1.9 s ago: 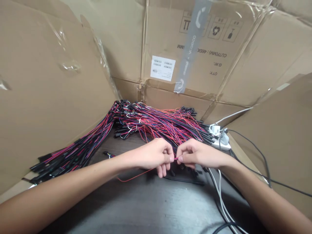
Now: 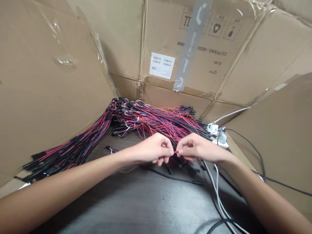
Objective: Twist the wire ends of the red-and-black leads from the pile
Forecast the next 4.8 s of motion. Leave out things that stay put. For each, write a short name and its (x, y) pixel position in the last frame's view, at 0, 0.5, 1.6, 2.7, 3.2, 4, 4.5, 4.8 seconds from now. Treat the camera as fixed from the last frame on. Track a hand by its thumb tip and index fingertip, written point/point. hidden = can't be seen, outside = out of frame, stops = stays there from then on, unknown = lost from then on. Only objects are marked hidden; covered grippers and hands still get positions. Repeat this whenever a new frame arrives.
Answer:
red-and-black wire lead with black connectors: (175, 152) (174, 152) (175, 144) (176, 141) (176, 144) stops
left hand: (174, 155)/(173, 158) (170, 154)/(169, 157) (167, 147)/(166, 149) (173, 142)/(170, 144) (172, 144)/(170, 147) (170, 145)/(170, 147) (174, 147)/(170, 149) (173, 149)/(170, 151)
right hand: (178, 154)/(182, 159) (177, 152)/(180, 159) (187, 145)/(189, 147) (185, 144)/(188, 146) (185, 147)/(186, 148) (186, 144)/(188, 146) (190, 143)/(192, 145) (191, 143)/(191, 144)

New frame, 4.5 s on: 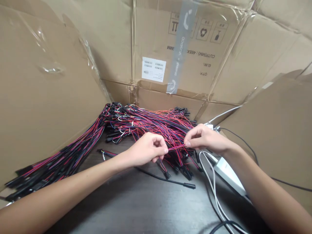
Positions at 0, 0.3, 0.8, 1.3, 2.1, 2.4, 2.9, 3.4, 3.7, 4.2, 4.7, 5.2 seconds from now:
red-and-black wire lead with black connectors: (174, 148) (173, 149) (172, 150) (169, 153) (169, 162) (169, 158) (169, 156) (170, 157) (171, 156) (170, 154) (171, 147) (173, 153)
left hand: (169, 151)/(165, 154) (168, 153)/(165, 156) (167, 152)/(165, 155) (166, 154)/(167, 158) (164, 164)/(164, 168) (166, 161)/(165, 163) (165, 158)/(170, 159) (168, 158)/(166, 165) (167, 157)/(167, 164) (167, 154)/(167, 159) (166, 151)/(164, 153) (171, 154)/(172, 158)
right hand: (185, 146)/(187, 148) (185, 146)/(186, 147) (183, 149)/(185, 155) (175, 154)/(174, 164) (173, 161)/(172, 169) (172, 158)/(175, 165) (172, 156)/(175, 163) (172, 157)/(174, 163) (174, 157)/(173, 161) (174, 154)/(173, 159) (179, 147)/(181, 150) (175, 154)/(176, 157)

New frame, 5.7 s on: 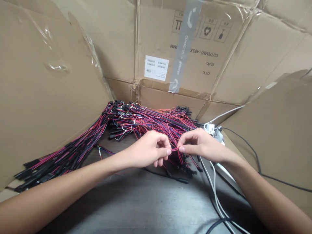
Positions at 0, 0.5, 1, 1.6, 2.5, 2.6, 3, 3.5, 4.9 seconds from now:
red-and-black wire lead with black connectors: (174, 150) (174, 148) (173, 144) (173, 141) (172, 144) (172, 146) (173, 148) (173, 149) (172, 147)
left hand: (172, 152)/(169, 156) (168, 150)/(167, 153) (168, 147)/(166, 150) (167, 146)/(165, 148) (165, 147)/(165, 151) (165, 148)/(166, 153) (166, 152)/(169, 154) (172, 153)/(172, 154) (172, 153)/(170, 152)
right hand: (179, 151)/(180, 153) (181, 150)/(179, 149) (183, 140)/(182, 138) (186, 135)/(185, 134) (183, 146)/(185, 145) (179, 147)/(183, 149) (179, 146)/(182, 149) (176, 150)/(178, 153) (174, 144)/(177, 144)

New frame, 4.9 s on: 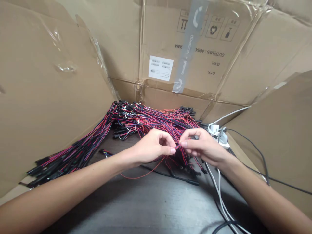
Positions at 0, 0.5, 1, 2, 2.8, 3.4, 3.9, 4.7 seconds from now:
left hand: (177, 153)/(174, 152) (176, 155)/(173, 153) (168, 154)/(171, 147) (175, 148)/(178, 152) (179, 149)/(177, 152) (178, 150)/(178, 152) (179, 156)/(182, 151) (182, 150)/(177, 154)
right hand: (179, 144)/(181, 145) (177, 140)/(183, 146) (186, 130)/(193, 135) (175, 142)/(180, 145) (181, 135)/(185, 143) (183, 134)/(190, 140) (180, 138)/(186, 142) (178, 139)/(185, 148)

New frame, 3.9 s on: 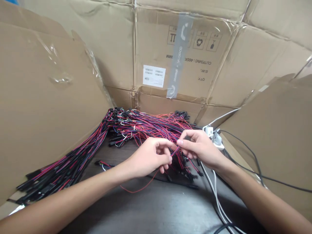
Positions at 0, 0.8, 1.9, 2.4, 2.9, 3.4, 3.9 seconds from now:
red-and-black wire lead with black connectors: (174, 153) (174, 152) (171, 153) (172, 152) (173, 148) (173, 148) (171, 147)
left hand: (174, 160)/(177, 155) (177, 154)/(172, 158) (172, 159)/(170, 160) (170, 159)/(172, 157) (174, 155)/(175, 149) (172, 154)/(175, 152) (173, 150)/(175, 148)
right hand: (175, 142)/(180, 146) (173, 143)/(180, 152) (172, 142)/(181, 152) (175, 138)/(184, 149) (178, 134)/(185, 144) (179, 134)/(185, 143) (176, 141)/(178, 142)

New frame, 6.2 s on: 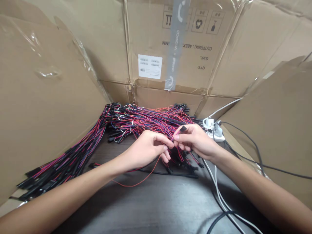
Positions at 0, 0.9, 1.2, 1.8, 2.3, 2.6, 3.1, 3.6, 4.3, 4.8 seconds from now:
red-and-black wire lead with black connectors: (171, 142) (171, 144) (171, 144) (171, 148) (170, 149) (170, 150) (170, 146) (167, 145) stops
left hand: (169, 149)/(175, 149) (174, 152)/(183, 146) (173, 152)/(181, 146) (173, 153)/(182, 152) (178, 156)/(184, 152) (174, 157)/(184, 149) (173, 155)/(183, 143) (170, 146)/(180, 129) (165, 148)/(180, 133) (166, 149)/(177, 135)
right hand: (173, 139)/(174, 139) (177, 133)/(178, 140) (177, 134)/(177, 137) (175, 136)/(175, 140) (174, 136)/(175, 140) (175, 136)/(176, 139) (176, 134)/(178, 136) (167, 144)/(171, 146) (166, 145)/(171, 146) (166, 148)/(166, 147)

